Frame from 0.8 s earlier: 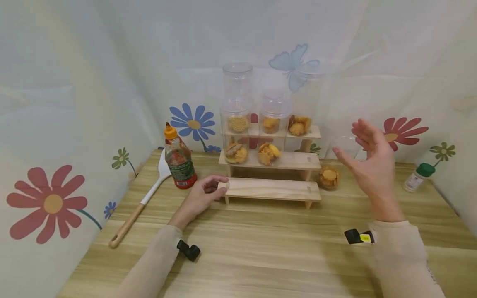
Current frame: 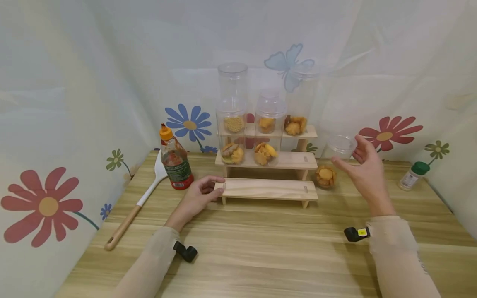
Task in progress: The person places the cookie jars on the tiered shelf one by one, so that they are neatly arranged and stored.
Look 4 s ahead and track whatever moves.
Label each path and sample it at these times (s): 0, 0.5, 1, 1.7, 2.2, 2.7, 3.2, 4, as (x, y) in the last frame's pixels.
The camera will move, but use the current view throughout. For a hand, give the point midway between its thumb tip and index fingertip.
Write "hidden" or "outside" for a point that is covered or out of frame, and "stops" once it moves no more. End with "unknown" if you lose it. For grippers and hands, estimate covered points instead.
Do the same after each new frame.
clear plastic cookie jar: (332, 161) (332, 162) (333, 161) (334, 160) (346, 150) (340, 145) (315, 143) (301, 136)
right hand: (337, 146) (329, 150) (328, 152) (329, 151) (339, 142) (334, 138) (309, 136) (297, 138)

